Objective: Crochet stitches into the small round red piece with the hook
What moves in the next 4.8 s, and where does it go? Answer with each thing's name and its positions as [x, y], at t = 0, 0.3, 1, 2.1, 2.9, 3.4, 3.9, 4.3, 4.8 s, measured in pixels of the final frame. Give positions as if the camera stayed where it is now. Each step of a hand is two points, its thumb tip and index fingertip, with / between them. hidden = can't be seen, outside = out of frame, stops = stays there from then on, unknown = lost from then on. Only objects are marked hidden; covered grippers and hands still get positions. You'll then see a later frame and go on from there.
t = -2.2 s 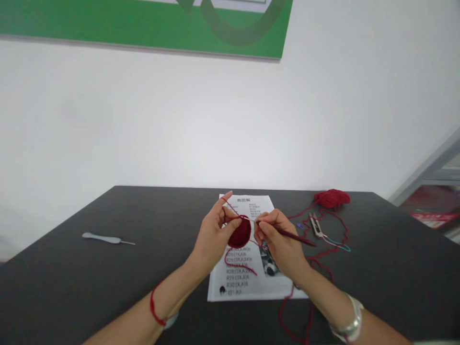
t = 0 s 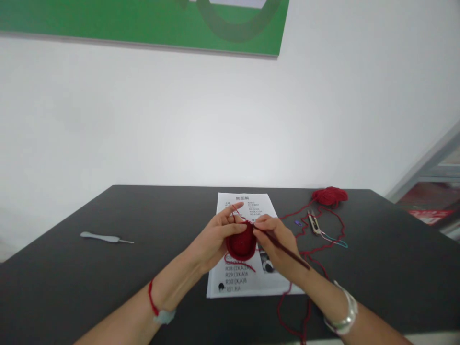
small round red crochet piece: [241, 242] [235, 237] [239, 238] [240, 235] [236, 234] [235, 234] [239, 236] [238, 235] [241, 240]
dark red-handled crochet hook: [277, 244] [281, 225] [283, 234] [284, 223] [290, 222] [293, 226] [285, 218] [269, 220] [278, 223]
left hand: [250, 226]/[244, 204] [244, 224]/[242, 201] [247, 223]/[240, 195] [247, 221]/[233, 191] [246, 222]/[234, 190] [247, 224]/[236, 190] [248, 226]/[240, 192] [249, 224]/[237, 193] [251, 226]/[232, 190]
right hand: [253, 230]/[254, 232] [261, 219]/[265, 223] [260, 226]/[263, 227] [266, 214]/[273, 224] [268, 218]/[274, 222] [265, 224]/[273, 226] [267, 216]/[273, 221] [262, 212]/[265, 218] [261, 214]/[265, 222]

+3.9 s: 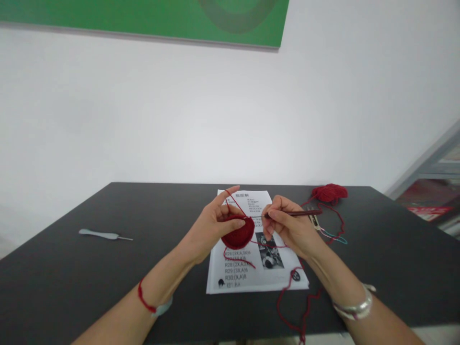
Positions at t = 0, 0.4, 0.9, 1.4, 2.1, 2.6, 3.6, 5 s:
small round red crochet piece: [239, 232] [238, 231] [241, 236] [238, 231] [239, 222] [245, 229] [230, 237] [240, 233]
dark red-handled crochet hook: [286, 214] [269, 216] [278, 218] [277, 215] [280, 213] [267, 244] [285, 219] [279, 218]
left hand: [249, 222]/[240, 188] [249, 219]/[237, 189] [251, 222]/[232, 186] [248, 217]/[232, 185] [250, 213]/[239, 179] [257, 215]/[235, 181] [241, 228]/[244, 191] [251, 223]/[240, 191]
right hand: [267, 211]/[273, 216] [262, 208]/[265, 214] [261, 209]/[265, 218] [261, 210]/[264, 216] [265, 207]/[267, 212] [254, 223]/[252, 230] [264, 221]/[268, 220] [260, 215]/[265, 217]

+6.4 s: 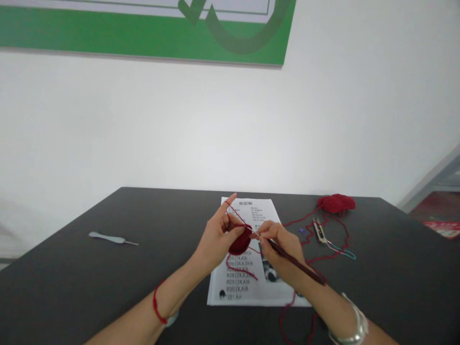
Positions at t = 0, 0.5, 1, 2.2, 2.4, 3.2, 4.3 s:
small round red crochet piece: [240, 241] [240, 242] [241, 240] [244, 245] [244, 247] [233, 248] [243, 244]
dark red-handled crochet hook: [286, 256] [270, 258] [273, 258] [277, 244] [266, 263] [287, 229] [281, 224]
left hand: [247, 228]/[236, 197] [251, 230]/[238, 202] [249, 226]/[233, 197] [253, 231]/[242, 202] [253, 232]/[246, 206] [244, 237]/[245, 205] [252, 231]/[239, 199]
right hand: [262, 237]/[263, 245] [253, 240]/[249, 247] [252, 235]/[251, 242] [253, 232]/[256, 235] [252, 240]/[248, 247] [265, 231]/[271, 231] [265, 222]/[268, 225]

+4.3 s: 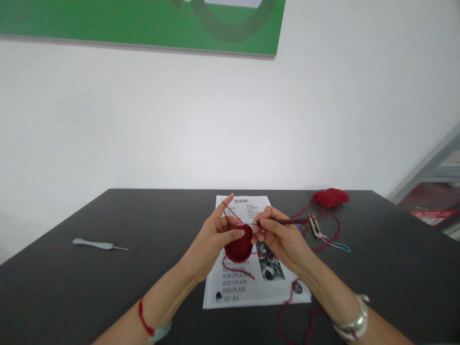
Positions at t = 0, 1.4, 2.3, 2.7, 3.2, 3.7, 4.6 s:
left hand: [247, 231]/[234, 197] [249, 235]/[243, 205] [249, 236]/[245, 207] stops

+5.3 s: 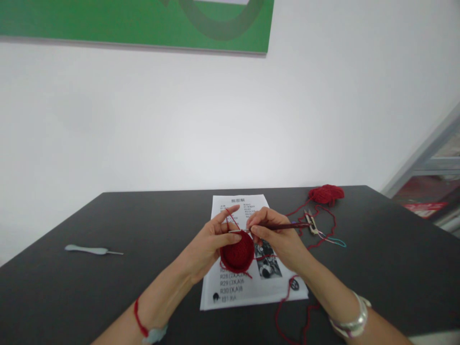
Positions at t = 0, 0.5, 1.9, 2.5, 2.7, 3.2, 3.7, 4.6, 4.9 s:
small round red crochet piece: [237, 252] [237, 252] [234, 246] [233, 246] [233, 245] [233, 242] [233, 248] [229, 236] [236, 240]
dark red-handled crochet hook: [272, 228] [272, 228] [269, 225] [281, 226] [284, 236] [276, 265] [263, 265] [279, 240] [272, 224]
left hand: [246, 237]/[241, 208] [247, 237]/[242, 208] [242, 234]/[236, 206] [241, 232]/[231, 203] [241, 230]/[229, 203] [239, 227]/[228, 203] [242, 232]/[236, 209] [232, 227]/[232, 201] [239, 228]/[234, 200]
right hand: [249, 228]/[254, 229] [248, 227]/[254, 229] [249, 224]/[252, 225] [254, 226]/[263, 231] [255, 230]/[261, 236] [251, 241]/[250, 251] [244, 246]/[236, 254] [251, 231]/[254, 237] [254, 224]/[261, 229]

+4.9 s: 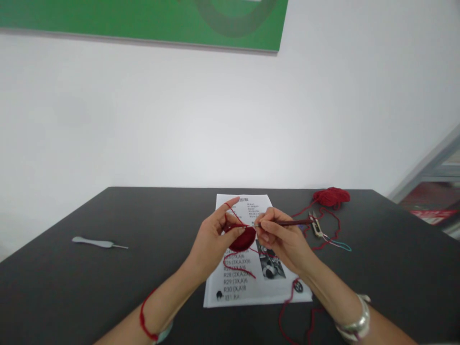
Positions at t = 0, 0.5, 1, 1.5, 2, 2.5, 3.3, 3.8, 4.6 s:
small round red crochet piece: [241, 239] [238, 248] [230, 245] [227, 257] [239, 245] [238, 248] [238, 243] [236, 245] [241, 246]
dark red-handled crochet hook: [279, 224] [264, 269] [286, 230] [285, 228] [275, 223] [286, 227] [273, 265] [263, 267] [278, 237]
left hand: [245, 227]/[240, 199] [250, 232]/[243, 208] [241, 233]/[242, 208] [242, 247]/[252, 222] [251, 234]/[245, 206] [248, 233]/[244, 207] [246, 230]/[237, 209] [247, 230]/[241, 210] [252, 233]/[246, 207]
right hand: [261, 224]/[267, 229] [250, 243]/[242, 247] [261, 229]/[268, 229] [268, 233]/[275, 232] [260, 219]/[265, 225] [261, 224]/[268, 228] [251, 241]/[251, 253] [248, 243]/[242, 254] [252, 231]/[255, 236]

